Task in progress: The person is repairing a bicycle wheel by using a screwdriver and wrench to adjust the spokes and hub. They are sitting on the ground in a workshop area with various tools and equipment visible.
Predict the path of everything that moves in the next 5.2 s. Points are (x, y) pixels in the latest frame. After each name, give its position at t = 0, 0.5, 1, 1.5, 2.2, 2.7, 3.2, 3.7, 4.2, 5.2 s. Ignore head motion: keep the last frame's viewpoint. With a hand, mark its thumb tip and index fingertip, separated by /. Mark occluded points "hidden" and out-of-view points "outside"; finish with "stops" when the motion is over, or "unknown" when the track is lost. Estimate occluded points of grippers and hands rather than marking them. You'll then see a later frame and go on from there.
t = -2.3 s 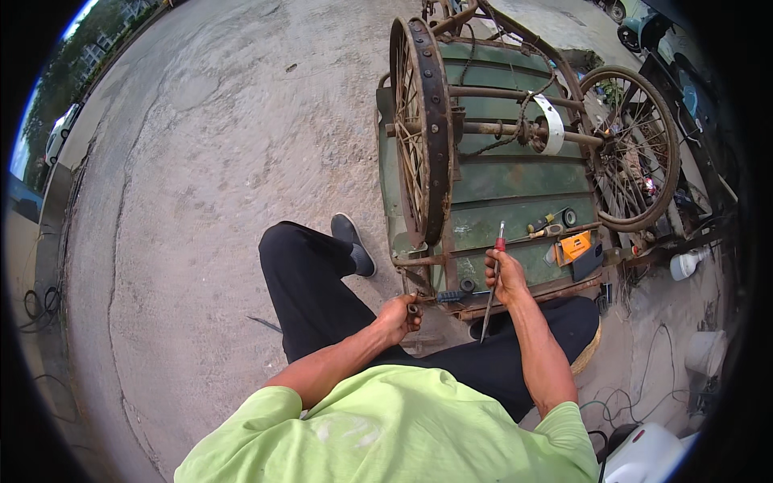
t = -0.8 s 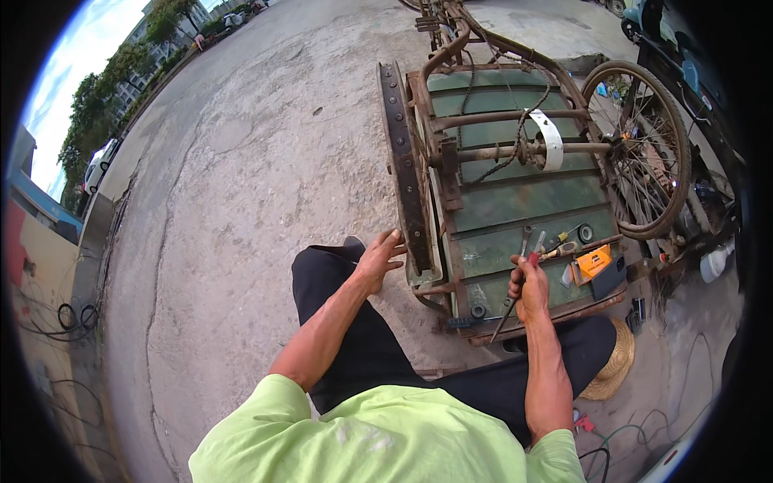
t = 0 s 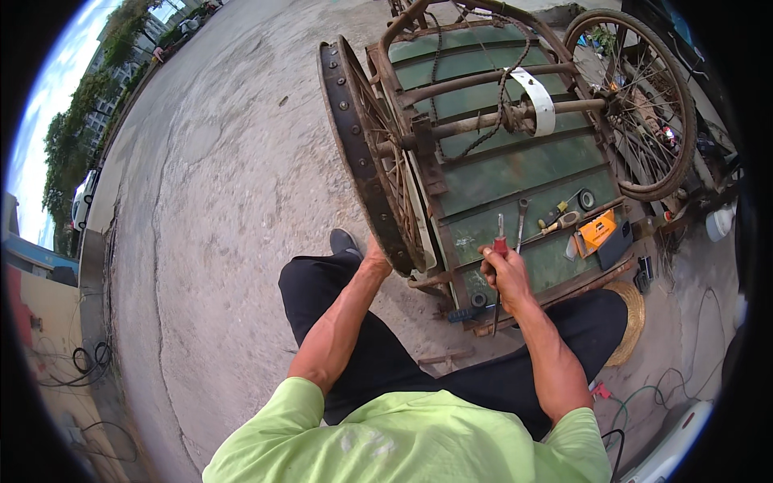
red-handled screwdriver: (499, 268) (501, 269) (502, 269) (497, 268) (503, 268) (509, 264) (515, 264) (523, 278) (525, 287) (522, 289)
rusty spoked wheel without tire: (372, 155) (371, 154) (370, 153) (377, 154) (396, 147) (405, 142) (414, 135) (429, 129) (429, 130) (407, 138)
left hand: (402, 215)/(407, 206) (391, 214)/(400, 218) (385, 209)/(398, 213) (416, 213)/(416, 222) (400, 212)/(409, 214) (399, 204)/(412, 215) (417, 206)/(415, 207) (426, 205)/(426, 210) (421, 194)/(432, 208) (366, 180)/(383, 186)
right hand: (486, 250)/(481, 251) (487, 250)/(481, 251) (489, 249)/(483, 250) (484, 249)/(480, 252) (489, 250)/(483, 250) (499, 243)/(493, 245) (528, 224)/(506, 233) (538, 242)/(518, 252) (538, 249)/(520, 260) (531, 264)/(516, 275)

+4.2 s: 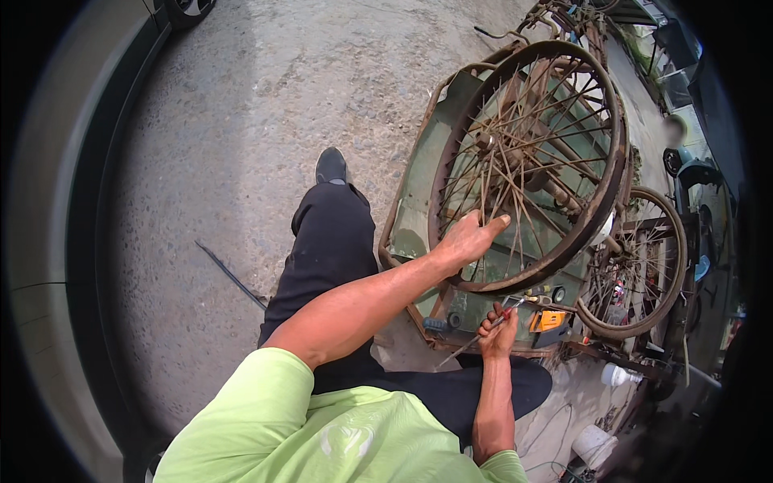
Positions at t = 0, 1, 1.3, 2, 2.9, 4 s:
red-handled screwdriver: (488, 328) (484, 328) (487, 327) (478, 326) (501, 290) (520, 274)
rusty spoked wheel without tire: (527, 163) (528, 166) (530, 166) (533, 168) (502, 153) (595, 217)
left hand: (505, 220)/(485, 227) (509, 187)/(487, 188) (508, 225)/(481, 210) (511, 229)/(482, 210) (498, 222)/(477, 209) (655, 165)/(646, 128)
right hand: (516, 308)/(496, 305) (503, 314)/(483, 313) (504, 314)/(485, 311) (498, 312)/(479, 309) (531, 287)/(518, 282) (489, 309)/(474, 296)

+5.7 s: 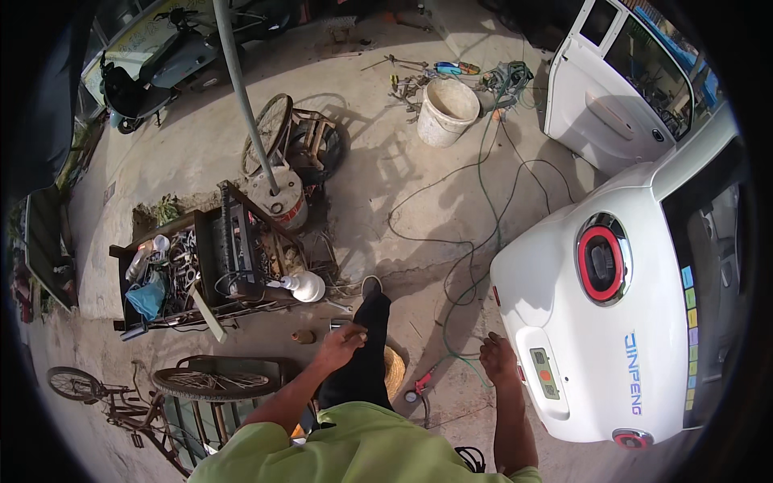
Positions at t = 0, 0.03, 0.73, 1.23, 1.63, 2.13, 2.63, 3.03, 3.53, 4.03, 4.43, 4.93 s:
left hand: (362, 336)/(363, 333) (368, 320)/(369, 318) (374, 158)/(376, 165) (343, 121)/(343, 127) (326, 81)/(323, 86) (348, 58)/(343, 65) (368, 56)/(361, 64) (389, 57)/(384, 63) (412, 91)/(411, 97) (415, 90)/(414, 96) (417, 89)/(417, 95) (419, 86)/(419, 91)
right hand: (499, 340)/(490, 337) (499, 325)/(489, 321) (456, 152)/(450, 155) (435, 99)/(430, 105) (463, 119)/(460, 126) (433, 123)/(438, 129) (453, 107)/(456, 112) (460, 104)/(459, 112) (438, 118)/(436, 125) (433, 134)/(432, 141) (442, 118)/(439, 120) (437, 79)/(438, 82)

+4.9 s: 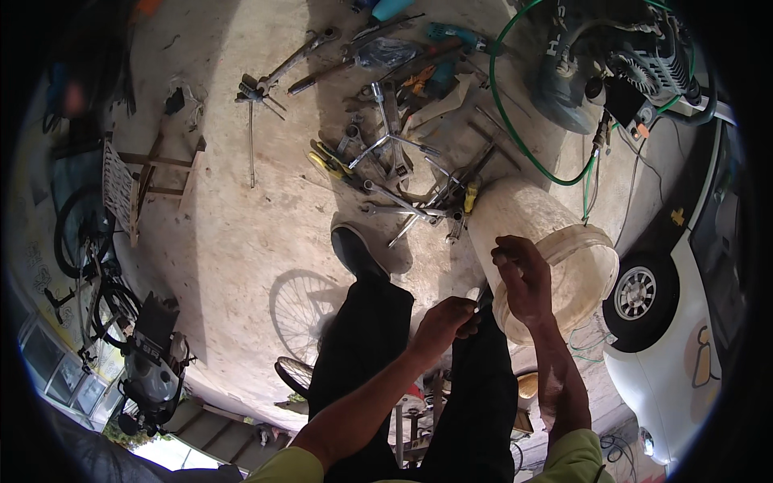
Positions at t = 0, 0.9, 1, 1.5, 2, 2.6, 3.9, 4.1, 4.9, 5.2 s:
T-handle socket wrench: (454, 185) (454, 185) (451, 181) (453, 170) (412, 177) (400, 247) (266, 240) (263, 294) (373, 302) (385, 294)
metal ratchet wrench: (360, 145) (360, 145) (360, 145) (360, 145) (360, 145) (360, 145) (344, 170) (370, 229) (450, 288) (437, 268)
left hand: (468, 306)/(474, 308) (452, 301)/(462, 304) (449, 302)/(459, 306) (442, 299)/(453, 304) (446, 296)/(456, 298) (437, 287)/(449, 295) (351, 260)/(380, 263) (356, 283)/(383, 285) (427, 305)/(433, 315) (430, 316)/(427, 329)
right hand: (503, 257)/(502, 240) (477, 164)/(486, 167) (476, 162)/(487, 165) (468, 153)/(479, 155) (455, 142)/(449, 160) (408, 202)/(410, 229) (355, 179)/(343, 156) (381, 237)/(377, 207) (433, 281)/(434, 281) (416, 265)/(417, 260)

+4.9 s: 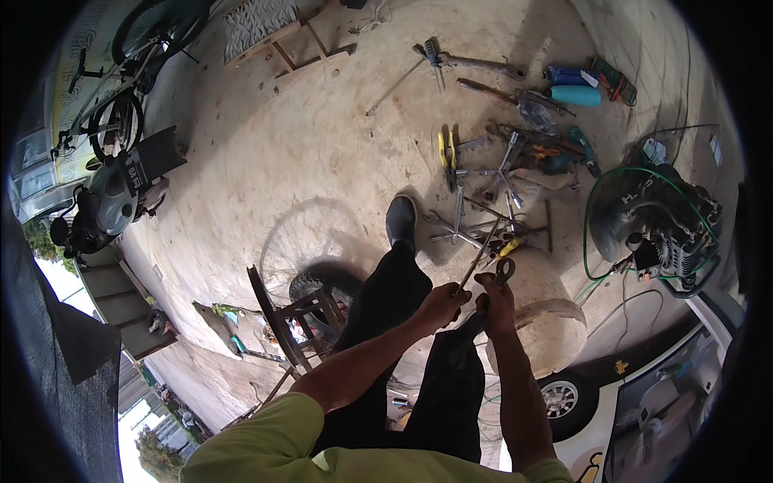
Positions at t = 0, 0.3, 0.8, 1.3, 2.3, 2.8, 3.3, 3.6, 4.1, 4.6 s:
T-handle socket wrench: (476, 262) (482, 270) (488, 274) (486, 287) (478, 365) (464, 380) (418, 385) (397, 393) (413, 425) (421, 465)
metal ratchet wrench: (493, 290) (491, 272) (495, 278) (488, 295) (475, 379) (459, 396) (417, 398) (408, 409) (425, 428) (422, 459)
left hand: (468, 292)/(463, 303) (469, 300)/(459, 309) (478, 301)/(469, 311) (475, 316)/(469, 325) (466, 408)/(464, 419) (458, 423)/(456, 430) (421, 425)/(421, 432) (382, 433)/(405, 431) (434, 459)/(433, 446) (438, 474)/(440, 469)
right hand: (486, 278)/(481, 279) (480, 260)/(478, 258) (487, 263)/(484, 264) (482, 282)/(478, 284) (471, 375)/(474, 372) (455, 395)/(463, 392) (409, 403)/(417, 402) (389, 412)/(390, 409) (406, 436)/(404, 432) (414, 449)/(412, 447)

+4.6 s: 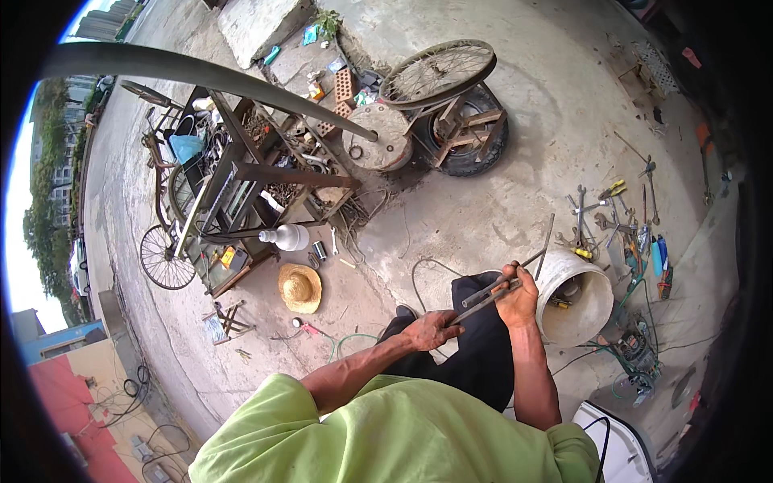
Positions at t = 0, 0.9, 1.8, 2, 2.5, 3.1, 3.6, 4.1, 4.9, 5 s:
T-handle socket wrench: (501, 293) (338, 287) (223, 299) (209, 303) (204, 303) (172, 311) (181, 300) (186, 283) (169, 276) (169, 276)
metal ratchet wrench: (481, 293) (315, 391) (302, 405) (278, 403) (214, 361) (151, 335) (159, 279) (166, 267) (162, 274) (162, 274)
left hand: (463, 330)/(450, 330) (326, 393)/(327, 397) (309, 407)/(310, 411) (284, 404)/(286, 406) (218, 368)/(222, 369) (155, 337)/(157, 339) (161, 287)/(166, 289) (166, 270)/(171, 269) (164, 278)/(169, 278) (164, 278)/(169, 278)
right hand: (521, 267)/(515, 264) (342, 291)/(341, 296) (233, 304)/(237, 306) (217, 307)/(221, 309) (207, 305)/(211, 306) (173, 312)/(178, 311) (181, 308)/(185, 304) (188, 296)/(191, 291) (174, 287)/(176, 281) (173, 286)/(176, 281)

